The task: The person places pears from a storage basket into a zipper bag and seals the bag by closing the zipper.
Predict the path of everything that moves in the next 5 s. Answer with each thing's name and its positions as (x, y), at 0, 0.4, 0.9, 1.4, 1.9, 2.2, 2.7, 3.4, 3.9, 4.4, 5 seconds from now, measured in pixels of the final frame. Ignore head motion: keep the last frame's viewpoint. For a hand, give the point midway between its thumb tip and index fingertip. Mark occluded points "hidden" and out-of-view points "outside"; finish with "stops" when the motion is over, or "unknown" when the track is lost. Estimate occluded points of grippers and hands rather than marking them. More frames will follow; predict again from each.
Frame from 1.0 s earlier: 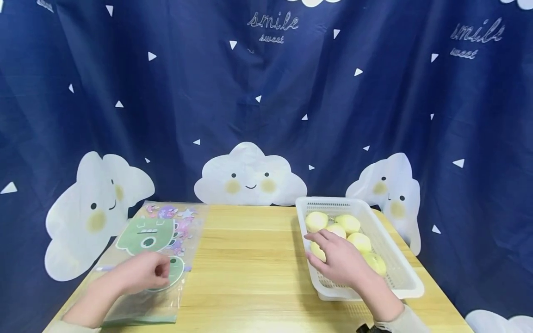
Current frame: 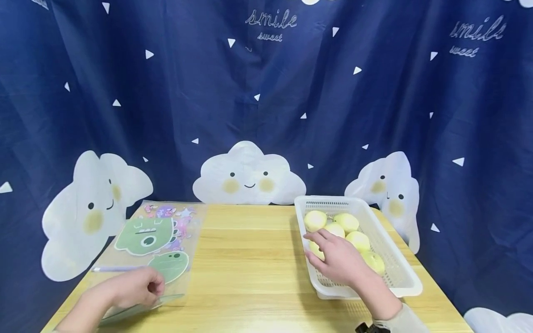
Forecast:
green dinosaur zipper bag: (150, 260) (151, 259) (154, 260) (201, 266) (236, 246) (248, 242) (258, 228) (247, 230) (250, 231) (249, 235) (248, 236)
left hand: (150, 304) (169, 291) (192, 273) (232, 225) (254, 198) (261, 197) (232, 197) (241, 192) (244, 194) (246, 197) (245, 199)
right hand: (305, 246) (303, 246) (302, 247) (290, 244) (271, 227) (272, 225) (302, 211) (290, 213) (292, 205) (316, 213) (333, 258)

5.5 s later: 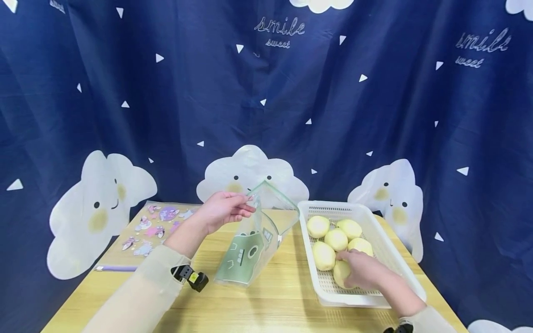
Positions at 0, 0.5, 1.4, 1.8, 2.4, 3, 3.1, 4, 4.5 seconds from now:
yellow pear: (346, 274) (346, 272) (333, 212) (319, 197) (300, 188) (282, 195) (282, 195) (239, 251) (242, 250)
left hand: (248, 202) (248, 202) (247, 202) (246, 202) (247, 200) (250, 195) (251, 195) (251, 183) (245, 184)
right hand: (342, 275) (344, 269) (330, 216) (319, 200) (297, 191) (279, 192) (279, 193) (292, 189) (319, 203)

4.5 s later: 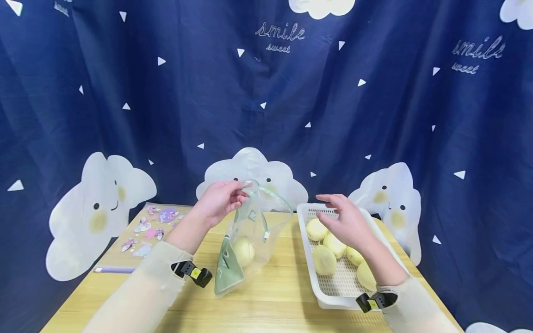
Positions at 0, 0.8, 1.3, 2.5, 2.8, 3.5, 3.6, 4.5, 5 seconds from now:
yellow pear: (368, 276) (368, 276) (370, 276) (361, 268) (355, 256) (346, 220) (344, 214) (313, 194) (288, 198)
right hand: (318, 206) (353, 247) (362, 273) (360, 270) (353, 257) (345, 222) (342, 218) (312, 198) (288, 201)

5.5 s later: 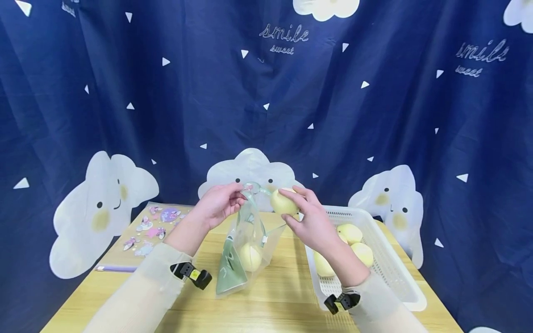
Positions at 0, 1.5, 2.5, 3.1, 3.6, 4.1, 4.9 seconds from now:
yellow pear: (284, 202) (265, 248) stops
right hand: (281, 205) (292, 195) (340, 219) (339, 235) (328, 238) (332, 245) (333, 237)

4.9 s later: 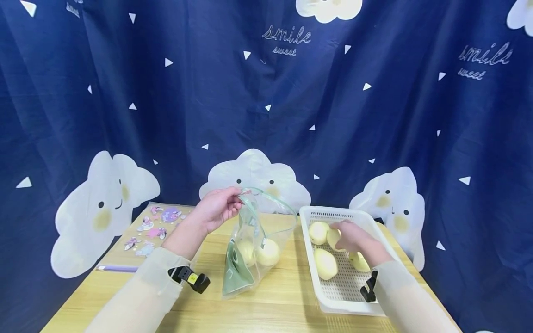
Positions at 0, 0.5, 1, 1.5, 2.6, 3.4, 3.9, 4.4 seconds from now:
yellow pear: (267, 253) (267, 253) (268, 252) (267, 253) (267, 253) (267, 253) (264, 255) (250, 270)
yellow pear: (336, 238) (336, 217) (330, 203) (319, 196) (289, 196) (279, 204) (268, 233) (260, 254)
right hand: (334, 239) (333, 218) (326, 205) (316, 202) (287, 202) (275, 208) (273, 203) (284, 217)

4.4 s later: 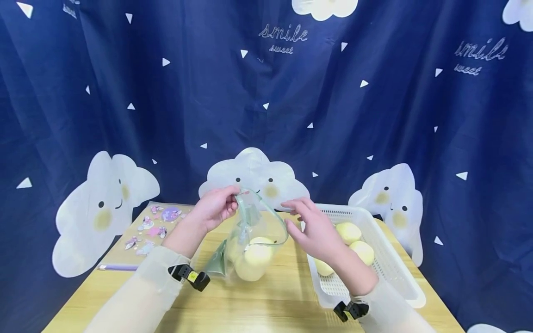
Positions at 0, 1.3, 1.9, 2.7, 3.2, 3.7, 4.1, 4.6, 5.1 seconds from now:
green dinosaur zipper bag: (249, 238) (249, 238) (258, 228) (272, 232) (271, 236) (271, 236) (268, 230) (264, 228) (262, 230)
yellow pear: (236, 253) (239, 249) (244, 246) (253, 241) (248, 234) (249, 236) (241, 242) (237, 262) (235, 257)
yellow pear: (259, 252) (264, 243) (266, 224) hidden hidden hidden hidden hidden hidden
left hand: (239, 193) (243, 190) (243, 175) (249, 189) (228, 191) (237, 200) (230, 188) (216, 179) (220, 190)
right hand: (282, 215) (274, 239) (293, 197) (307, 192) (309, 208) (309, 211) (316, 201) (321, 190) (317, 201)

